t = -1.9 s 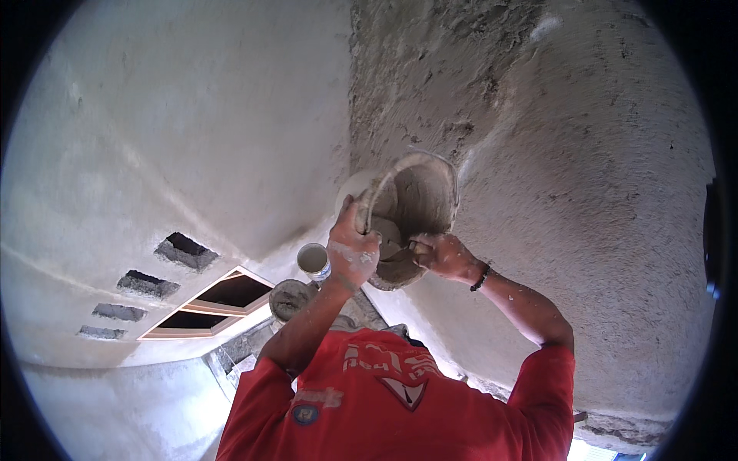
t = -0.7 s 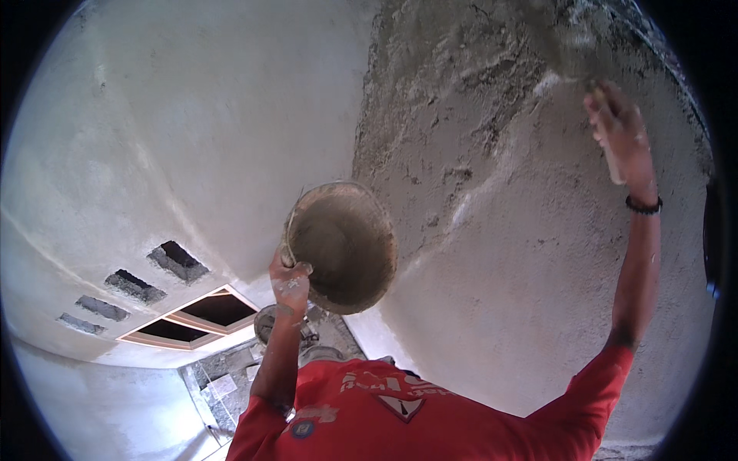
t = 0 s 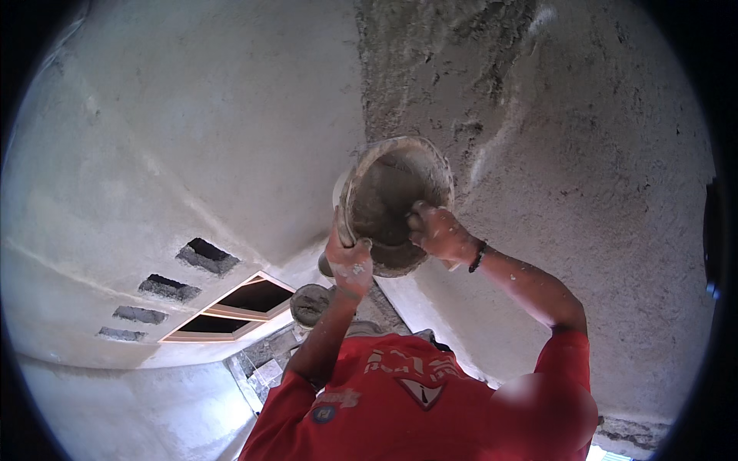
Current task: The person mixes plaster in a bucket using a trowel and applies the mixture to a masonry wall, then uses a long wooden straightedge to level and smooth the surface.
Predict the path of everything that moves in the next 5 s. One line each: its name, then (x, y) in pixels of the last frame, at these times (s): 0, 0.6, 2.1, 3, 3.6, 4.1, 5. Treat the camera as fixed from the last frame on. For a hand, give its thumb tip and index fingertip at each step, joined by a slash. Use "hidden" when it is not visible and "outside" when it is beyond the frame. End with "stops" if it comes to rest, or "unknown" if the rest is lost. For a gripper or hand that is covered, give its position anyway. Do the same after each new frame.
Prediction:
mortar-coated plastic bucket: (394, 205) (397, 214) (331, 222) (381, 210) (385, 207) (367, 184) (315, 204)
wooden-handled trowel: (413, 219) (430, 222) (461, 68) (397, 187) (419, 220) (382, 212) (329, 59)
left hand: (362, 237)/(354, 210) (364, 237)/(352, 201) (303, 255)/(292, 232) (340, 224)/(342, 196) (353, 222)/(345, 186) (325, 207)/(326, 177) (286, 238)/(273, 212)
right hand: (413, 231)/(411, 217) (445, 235)/(443, 225) (536, 74)/(498, 67) (428, 212)/(411, 194) (434, 220)/(427, 224) (404, 228)/(408, 213) (390, 46)/(365, 35)

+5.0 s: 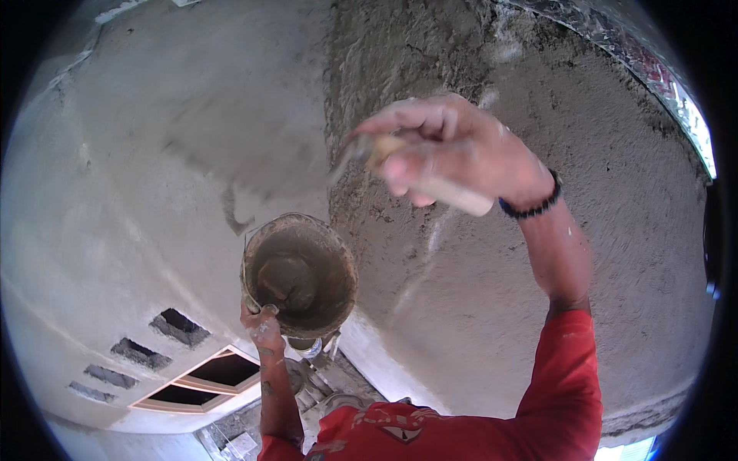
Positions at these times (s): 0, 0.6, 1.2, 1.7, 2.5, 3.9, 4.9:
mortar-coated plastic bucket: (299, 277) (372, 300) (399, 315) (410, 314) (413, 304) (333, 275) (342, 297)
wooden-handled trowel: (340, 167) (432, 292) (413, 320) (418, 320) (425, 300) (455, 237) (414, 249)
left hand: (273, 307)/(261, 283) (346, 324)/(336, 299) (361, 330)/(359, 306) (374, 324)/(370, 301) (387, 316)/(371, 289) (302, 296)/(296, 275) (313, 318)/(310, 295)
right hand: (390, 166)/(363, 143) (466, 293)/(459, 279) (443, 330)/(426, 322) (452, 332)/(437, 319) (440, 313)/(440, 309) (513, 244)/(493, 229) (436, 259)/(435, 248)

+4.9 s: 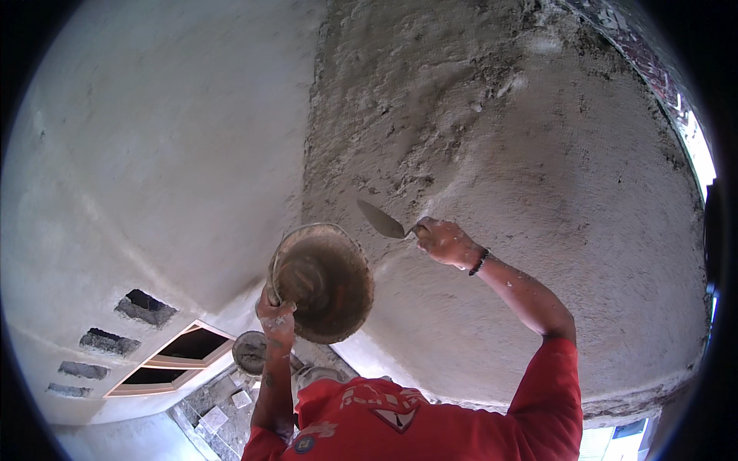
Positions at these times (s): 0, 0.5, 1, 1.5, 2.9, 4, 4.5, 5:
mortar-coated plastic bucket: (321, 282) (320, 257) (342, 251) (351, 247) (363, 235) (311, 219) (272, 239) (278, 232)
wooden-handled trowel: (398, 229) (371, 242) (366, 263) (371, 243) (390, 219) (351, 231) (330, 89) (519, 125)
left hand: (290, 306)/(285, 281) (287, 277)/(279, 252) (299, 264)/(299, 240) (314, 259)/(310, 237) (336, 263)/(328, 227) (272, 260)/(260, 228) (243, 277)/(229, 251) (257, 255)/(242, 246)
right hand: (422, 242)/(420, 230) (409, 270)/(392, 248) (403, 277)/(387, 261) (401, 268)/(384, 243) (406, 251)/(404, 241) (397, 259)/(392, 226) (497, 98)/(416, 50) (515, 136)/(510, 119)

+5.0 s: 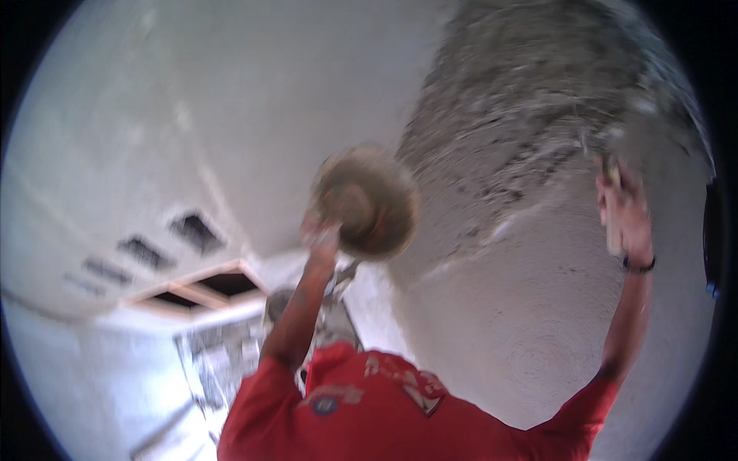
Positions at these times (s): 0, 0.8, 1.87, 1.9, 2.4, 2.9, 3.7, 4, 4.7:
mortar-coated plastic bucket: (364, 204) (371, 229) (370, 275) (370, 275) (357, 287) (324, 282) (296, 309) (247, 375) (253, 361)
wooden-handled trowel: (607, 173) (388, 264) (377, 280) (377, 280) (402, 269) (526, 183) (391, 333) (340, 340) (299, 314)
left hand: (338, 220)/(326, 207) (353, 228)/(349, 220) (367, 259)/(364, 250) (367, 260)/(363, 251) (340, 267)/(336, 263) (302, 297)/(301, 295) (288, 344)/(282, 330) (243, 391)/(237, 394) (247, 377)/(242, 375)
right hand: (602, 181)/(600, 165) (406, 286)/(407, 267) (395, 301)/(393, 282) (393, 304)/(391, 284) (436, 296)/(440, 274) (529, 192)/(522, 185) (400, 329)/(398, 332) (354, 335)/(358, 342) (389, 338)/(390, 334)

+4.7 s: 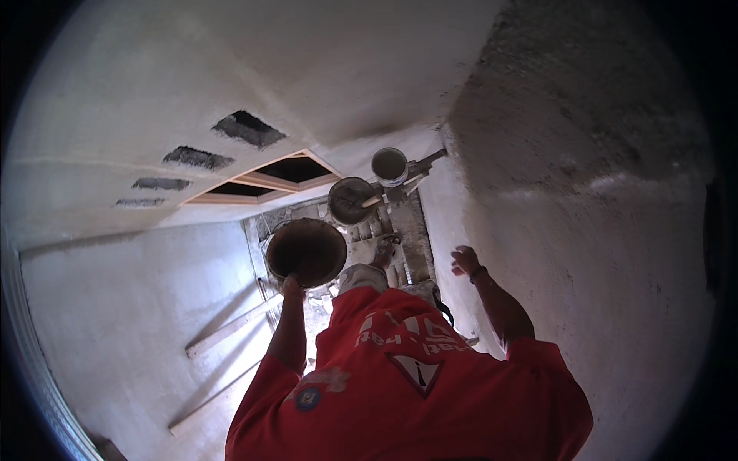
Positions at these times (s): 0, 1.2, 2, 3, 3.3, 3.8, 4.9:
mortar-coated plastic bucket: (306, 254) (417, 239) (395, 220) stops
long wooden straightedge: hidden (478, 415) (478, 415) (490, 421) (490, 425) outside (506, 354)
left hand: (295, 272)/(292, 268) (401, 251)/(398, 251) (380, 234)/(379, 237) (413, 221)/(406, 216) (422, 225)/(416, 220) (425, 220)/(419, 214) (479, 264)/(484, 268)
right hand: (451, 251)/(454, 246) (449, 390)/(447, 388) (444, 382)/(440, 379) (503, 423)/(503, 444) (514, 426)/(510, 441) (497, 460)/outside outside

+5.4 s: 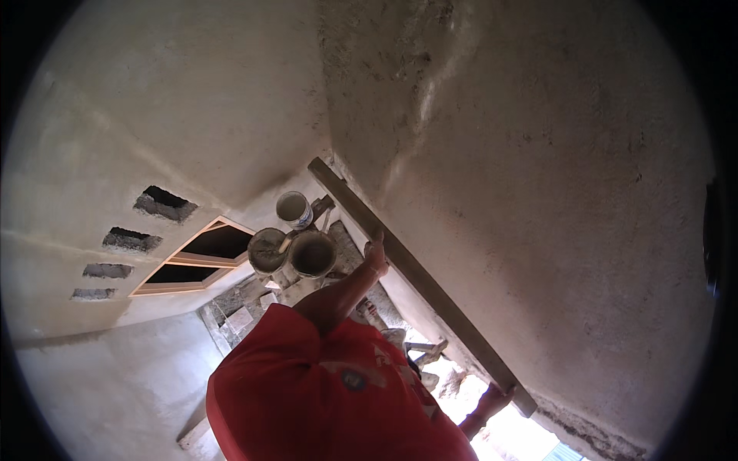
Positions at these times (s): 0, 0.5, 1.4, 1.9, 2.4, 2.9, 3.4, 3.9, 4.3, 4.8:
long wooden straightedge: (424, 284) (427, 240) (407, 204) (419, 190) (432, 174) (461, 166) (493, 160) (530, 182) (494, 235) (438, 298)
left hand: (379, 232)/(380, 236) (384, 195)/(381, 203) (371, 171)/(368, 176) (377, 149)/(373, 154) (382, 121)/(378, 126) (403, 95)/(393, 101) (451, 91)/(425, 89) (509, 134)/(486, 120) (473, 201)/(460, 192) (386, 252)/(394, 250)
right hand: (501, 381)/(513, 380) (497, 335)/(502, 332) (475, 294)/(471, 288) (502, 305)/(496, 298) (532, 319)/(520, 307) (552, 335)/(542, 322) (573, 364)/(570, 351) (574, 385)/(575, 378) (575, 409)/(575, 400) (592, 433)/(619, 399)

